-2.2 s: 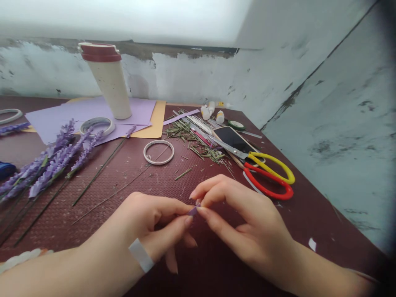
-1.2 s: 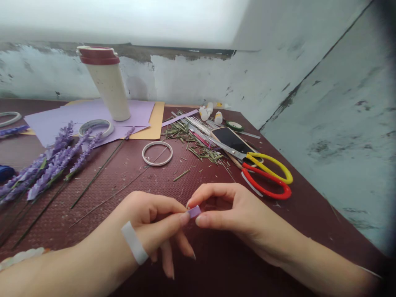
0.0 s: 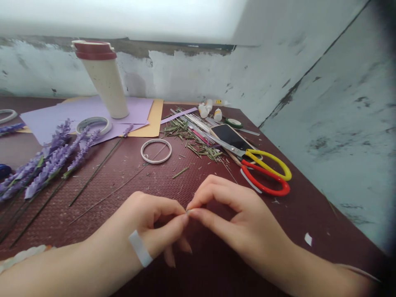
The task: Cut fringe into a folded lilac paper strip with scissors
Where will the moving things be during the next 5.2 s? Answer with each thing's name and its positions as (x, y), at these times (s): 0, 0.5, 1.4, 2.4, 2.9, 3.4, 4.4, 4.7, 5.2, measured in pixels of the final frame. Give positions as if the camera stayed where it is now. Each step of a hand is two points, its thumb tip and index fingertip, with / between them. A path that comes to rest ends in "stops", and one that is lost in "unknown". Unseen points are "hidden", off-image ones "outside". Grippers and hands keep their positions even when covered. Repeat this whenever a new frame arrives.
long lilac paper strip: (171, 220) (153, 225) (182, 228) (183, 244) (209, 250) (218, 209) (167, 287) (163, 270) (167, 271)
left hand: (203, 223)/(187, 247) (197, 205)/(190, 217) (206, 222)/(192, 230) (214, 241)/(196, 242) outside unknown
right hand: (188, 208)/(192, 220) (210, 170)/(216, 192) (224, 142)/(230, 154) (204, 145)/(198, 143) unknown

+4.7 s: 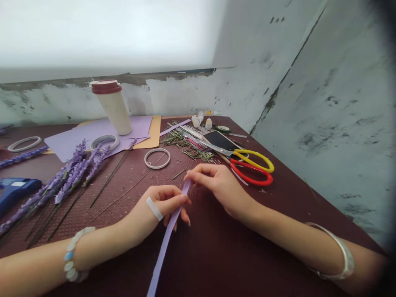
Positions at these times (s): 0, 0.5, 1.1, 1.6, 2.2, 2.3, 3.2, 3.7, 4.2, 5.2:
long lilac paper strip: (167, 238) (171, 237) (175, 224) (175, 221) (174, 221) (174, 220) (167, 216) (159, 211) (160, 207) (151, 222)
scissors with red and yellow handles: (230, 153) (230, 153) (230, 153) (230, 153) (230, 153) (230, 153) (228, 152) (230, 150) (205, 181) (212, 187)
left hand: (197, 197)/(186, 207) (195, 197)/(185, 209) (192, 192)/(184, 207) (193, 189)/(183, 205) (200, 190)/(185, 202) (198, 187)/(185, 199) (192, 187)/(186, 184) (188, 177)/(174, 186) (184, 174)/(175, 185) (184, 175)/(171, 185)
right hand: (184, 172)/(189, 181) (172, 195)/(183, 193) (172, 185)/(182, 192) (173, 184)/(182, 191) (173, 188)/(186, 190) (174, 191)/(185, 193) (224, 161)/(239, 159) (234, 163)/(246, 161) (202, 201)/(210, 191) (214, 208)/(221, 191)

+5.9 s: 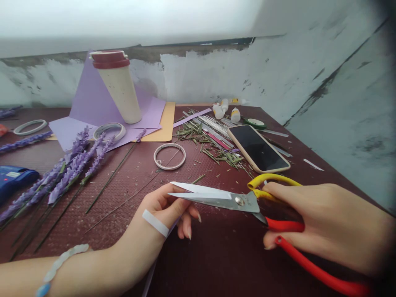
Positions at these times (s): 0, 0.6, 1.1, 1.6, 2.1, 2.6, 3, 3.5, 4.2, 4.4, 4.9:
long lilac paper strip: (157, 256) (158, 259) (158, 259) (163, 251) (181, 257) (163, 259) stops
scissors with red and yellow handles: (248, 203) (247, 203) (247, 204) (256, 182) (248, 176) (241, 179) (243, 179) (245, 198) (250, 212) (252, 203) (265, 188)
left hand: (205, 194)/(190, 204) (211, 195)/(193, 209) (212, 197)/(197, 214) (207, 193)/(195, 197) (218, 203)/(199, 202) (169, 173)/(168, 179) (140, 173)/(149, 179) (181, 177)/(175, 179) (178, 188)/(183, 198) (169, 154)/(159, 176) (178, 189)/(195, 176)
right hand: (247, 231)/(257, 205) (246, 234)/(258, 209) (248, 236)/(256, 209) (268, 221)/(248, 192) (257, 193)/(260, 180) (254, 194)/(251, 181) (256, 194)/(251, 181) (269, 204)/(262, 187) (283, 219)/(262, 197) (281, 213)/(265, 187) (274, 193)/(323, 156)

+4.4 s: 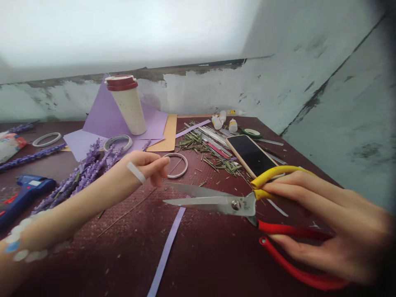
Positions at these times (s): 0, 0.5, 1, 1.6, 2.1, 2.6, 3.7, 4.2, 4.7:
scissors with red and yellow handles: (244, 205) (252, 192) (259, 165) (240, 186) (238, 195) (237, 185) (221, 224) (224, 225) (223, 226)
thin floral wire: (132, 208) (132, 208) (132, 208) (151, 192) (164, 181) hidden (161, 233) stops
left hand: (173, 163)/(165, 183) (181, 193)/(196, 183) (167, 155)/(163, 172) (148, 178)/(158, 183) (152, 186)/(152, 196) unknown
right hand: (272, 215)/(255, 191) (265, 197)/(286, 166) (277, 179)/(270, 157) (256, 203)/(250, 187) (252, 217)/(244, 200) (251, 200)/(247, 186) (250, 227)/(236, 211) (255, 228)/(235, 211) (249, 230)/(232, 213)

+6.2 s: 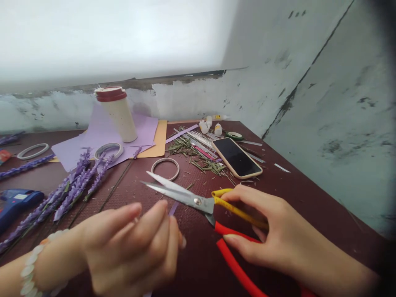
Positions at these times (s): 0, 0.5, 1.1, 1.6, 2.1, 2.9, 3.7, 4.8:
long lilac paper strip: (174, 207) (174, 207) outside (261, 289) outside outside outside (225, 275)
scissors with red and yellow handles: (206, 205) (232, 172) (222, 190) stops
thin floral wire: (147, 230) (147, 230) (147, 230) (147, 230) (147, 230) (147, 230) (147, 230) (165, 189)
left hand: (154, 231)/(176, 237) outside/(231, 296) (216, 270)/(227, 262) (214, 258)/(229, 256) (206, 228)/(201, 222) (217, 217)/(203, 219) (188, 226)/(192, 244) (162, 194)/(158, 197)
right hand: (225, 223)/(216, 210) (232, 186)/(235, 174) (229, 199)/(217, 198) (218, 202)/(213, 209) (219, 214)/(216, 225) (200, 201)/(220, 221) (186, 234)/(196, 231) (190, 201)/(202, 194)

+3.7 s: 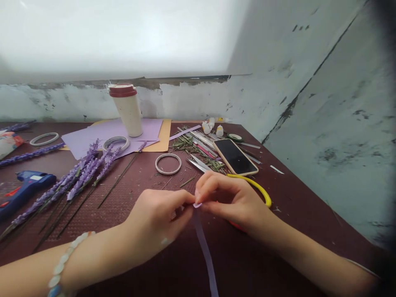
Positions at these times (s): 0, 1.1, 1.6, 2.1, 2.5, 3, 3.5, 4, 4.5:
long lilac paper strip: (205, 247) (219, 236) (218, 243) (222, 253) (227, 257) (217, 278) (248, 260) (258, 257) (266, 256)
thin floral wire: (167, 182) (168, 180) (128, 246) (159, 225) (162, 217) (168, 251) (181, 236) (185, 232) (187, 231)
left hand: (189, 206)/(192, 220) (165, 184)/(161, 186) (168, 189)/(163, 194) (187, 170)/(175, 178) (180, 167)/(169, 175) (187, 168)/(177, 178) (200, 197)/(186, 201) (204, 215)/(195, 208) (209, 216)/(196, 209)
right hand: (189, 207)/(196, 207) (192, 184)/(202, 182) (193, 186)/(200, 179) (188, 193)/(196, 194) (194, 188)/(196, 188) (164, 208)/(181, 213) (194, 181)/(200, 185) (203, 175)/(208, 179) (206, 174)/(210, 179)

